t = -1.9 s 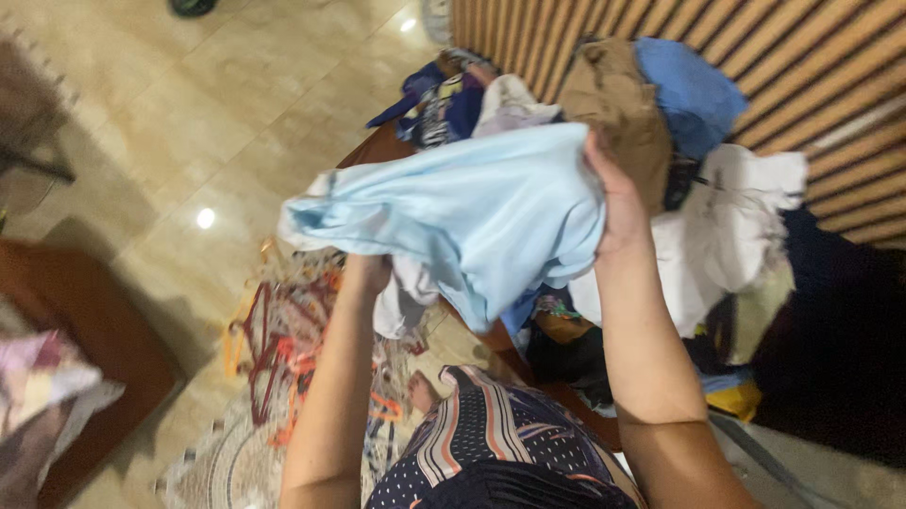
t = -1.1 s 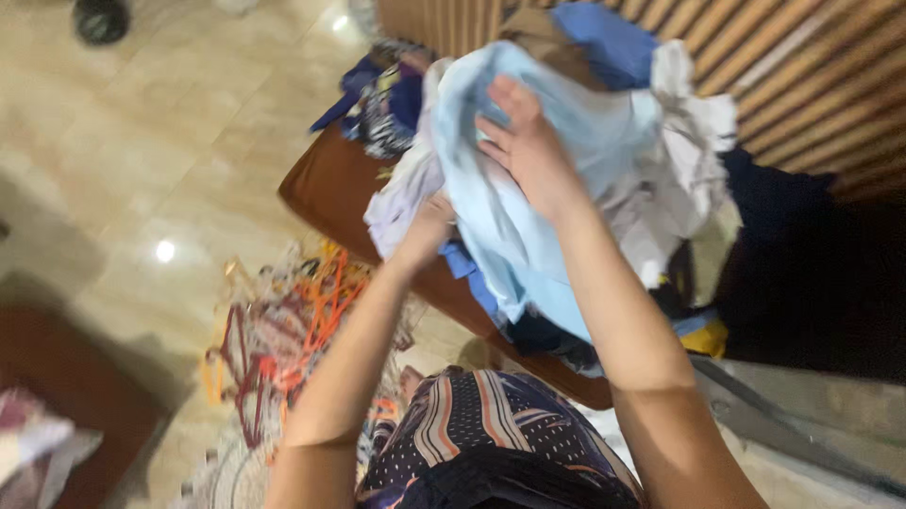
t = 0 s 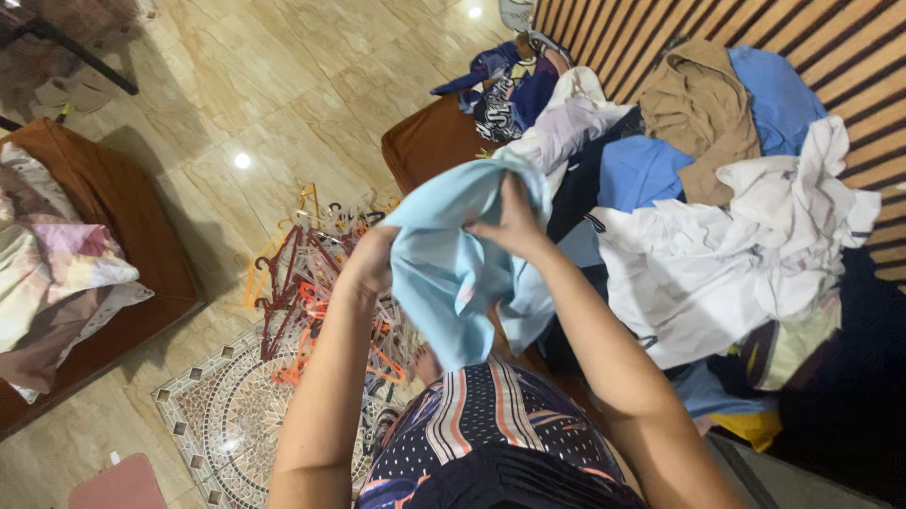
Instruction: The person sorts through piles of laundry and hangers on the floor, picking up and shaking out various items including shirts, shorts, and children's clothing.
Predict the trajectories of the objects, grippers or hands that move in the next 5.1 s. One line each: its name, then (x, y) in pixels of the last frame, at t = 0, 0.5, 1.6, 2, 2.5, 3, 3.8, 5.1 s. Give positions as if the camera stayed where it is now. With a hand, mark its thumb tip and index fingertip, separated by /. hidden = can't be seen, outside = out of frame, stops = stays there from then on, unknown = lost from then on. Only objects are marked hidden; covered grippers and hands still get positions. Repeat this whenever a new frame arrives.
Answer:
light blue garment: (456, 254) (420, 261) (464, 275) (538, 275) (535, 250) (533, 239) (562, 282) (400, 200)
left hand: (408, 222)/(429, 222) (366, 208)/(387, 209) (449, 209)/(463, 215) (535, 291)/(536, 273) (505, 278)/(511, 261) (533, 263)/(529, 240) (486, 233)/(501, 211) (311, 153)/(344, 148)
right hand: (475, 219)/(502, 168) (485, 223)/(483, 214) (484, 229)/(477, 230) (469, 235)/(462, 235) (518, 188)/(511, 185) (506, 161)/(500, 156) (558, 211)/(553, 207) (495, 268)/(499, 228)

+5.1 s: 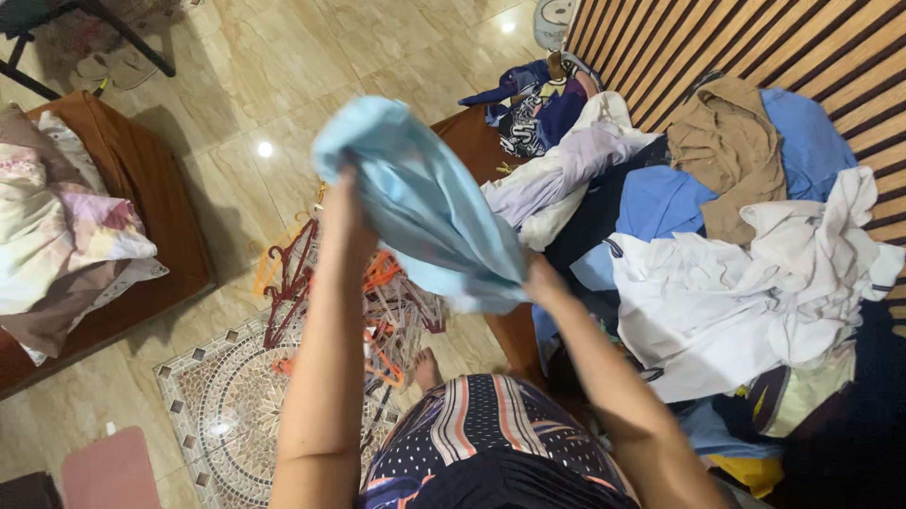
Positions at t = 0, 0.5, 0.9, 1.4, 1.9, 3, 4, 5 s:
light blue garment: (425, 205) (445, 239) (500, 266) (457, 275) (443, 295) (434, 301) (517, 242) (566, 187)
left hand: (348, 151)/(379, 150) (410, 211)/(394, 185) (454, 273)/(434, 261) (395, 214)/(422, 218) (387, 211)/(379, 213) (421, 204)/(428, 213) (408, 261)/(400, 265) (469, 269)/(449, 209)
right hand: (509, 281)/(517, 242) (508, 216)/(492, 211) (521, 197)/(492, 197) (530, 223)/(543, 213) (503, 224)/(489, 230) (462, 242)/(459, 248) (573, 174)/(563, 171) (574, 160)/(582, 147)

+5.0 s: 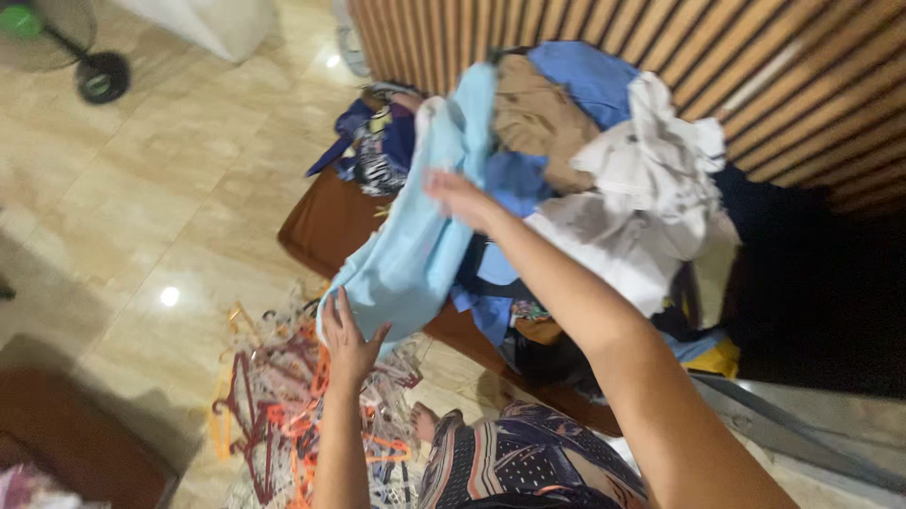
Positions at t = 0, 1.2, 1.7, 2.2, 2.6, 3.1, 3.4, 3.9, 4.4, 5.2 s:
light blue garment: (418, 226) (372, 262) stops
white T-shirt with dark print: (644, 163) (394, 254) (375, 330) (331, 332) (342, 349) (390, 351) (361, 334) (387, 352) (354, 329) (401, 357)
left hand: (389, 330)/(339, 289) (343, 291)/(346, 278) (302, 344)/(306, 342) (230, 287)/(260, 267) (349, 323)/(328, 293) (326, 317)/(341, 297) (348, 326)/(344, 290) (371, 344)/(354, 288) (287, 335)/(304, 318) (346, 294)/(365, 286)
right hand: (429, 183)/(431, 167) (472, 143)/(464, 146) (409, 137)/(407, 151) (349, 349)/(343, 298) (350, 289)/(343, 291) (355, 338)/(343, 339) (356, 322)/(353, 323) (359, 288)/(369, 296) (399, 249)/(395, 255) (388, 295)/(383, 276)

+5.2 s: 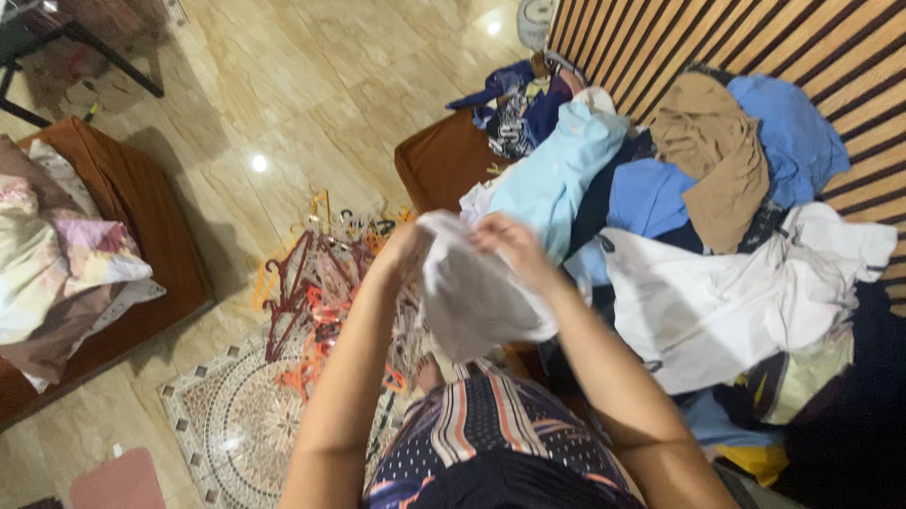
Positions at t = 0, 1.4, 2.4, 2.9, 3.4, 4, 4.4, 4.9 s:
white T-shirt with dark print: (470, 297) (497, 266) (488, 274) (515, 265) (479, 269) (409, 279) (420, 254) (436, 234)
left hand: (444, 219)/(462, 221) (441, 245)/(454, 241) (439, 227)/(462, 239) (501, 313)/(510, 316) (390, 271)/(394, 261) (391, 242)/(413, 228) (343, 231)/(370, 217) (371, 229)/(398, 211)
right hand: (478, 239)/(481, 221) (549, 191)/(558, 174) (466, 232)/(457, 218) (506, 211)/(501, 197) (613, 186)/(605, 173) (483, 239)/(476, 244) (512, 185)/(498, 187) (535, 173)/(518, 146)

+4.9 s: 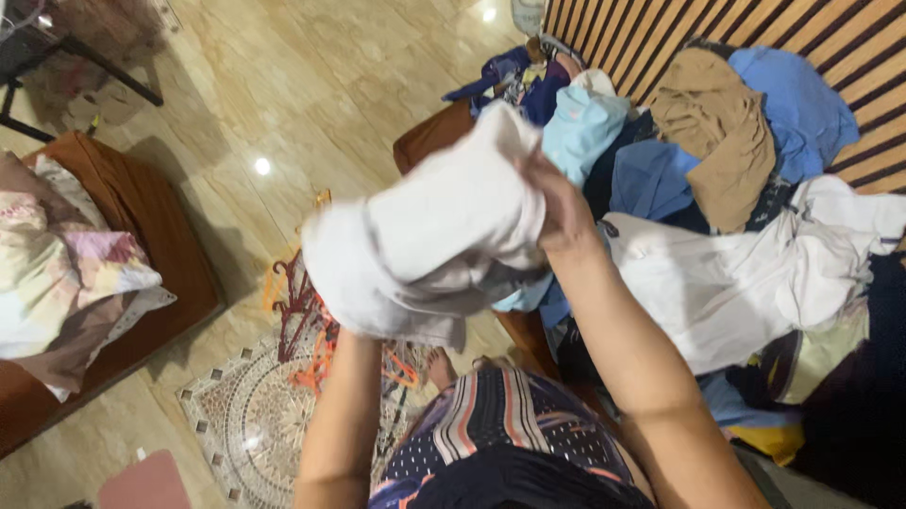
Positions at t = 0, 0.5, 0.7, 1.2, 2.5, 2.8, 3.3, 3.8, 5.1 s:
white T-shirt with dark print: (432, 233) (391, 259) (401, 257) (442, 260) (399, 279) (456, 194) (560, 201) (578, 105) (578, 105)
white polo shirt with navy trim: (743, 280) (743, 280) (743, 280) (743, 280) (743, 280) (743, 280) (743, 280) (766, 289) (380, 291)
left hand: (366, 232)/(392, 212) (371, 224)/(399, 206) (388, 229)/(415, 212) (389, 248)/(419, 239) (301, 265)/(303, 271) (330, 200)/(335, 202) (457, 214)/(457, 206) (537, 266)/(543, 258) (358, 263)/(377, 264)
right hand: (528, 166)/(510, 140) (460, 262)/(446, 261) (439, 301)/(426, 295) (458, 239)/(448, 230) (501, 269)/(501, 258) (567, 108)/(582, 82) (603, 217)/(604, 203) (737, 319)/(747, 325) (476, 107)/(457, 113)

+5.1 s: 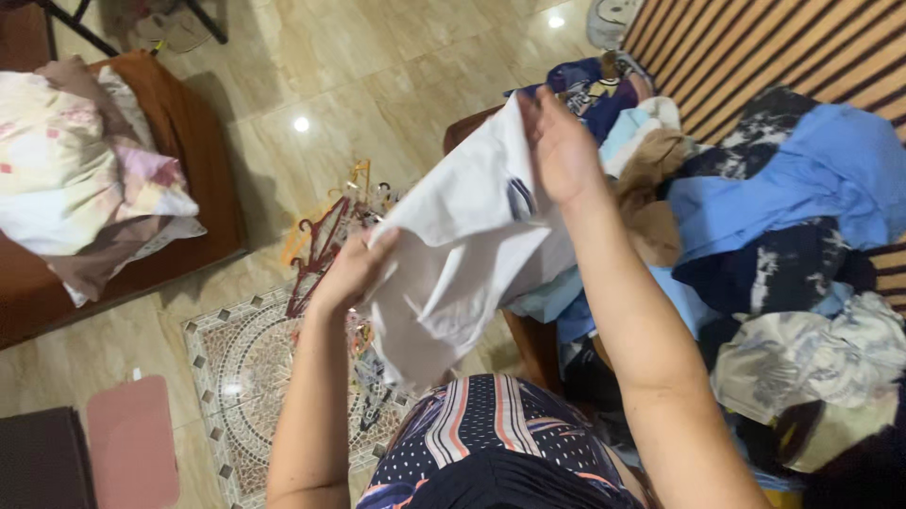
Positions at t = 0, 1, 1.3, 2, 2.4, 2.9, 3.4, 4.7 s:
white polo shirt with navy trim: (460, 240) (524, 201) (564, 269) (570, 271) (549, 276) (482, 233) (585, 228) (518, 262)
left hand: (399, 228)/(415, 233) (513, 254)/(512, 240) (569, 327)/(573, 315) (558, 339)/(561, 313) (543, 293)/(533, 264) (400, 207)/(374, 184) (474, 200)/(475, 195) (452, 207)/(472, 176)
right hand: (548, 99)/(528, 101) (515, 224)/(504, 213) (540, 209)/(529, 194) (547, 215)/(535, 198) (516, 236)/(502, 221) (572, 204)/(554, 186) (557, 216)/(574, 184) (540, 219)/(541, 205)

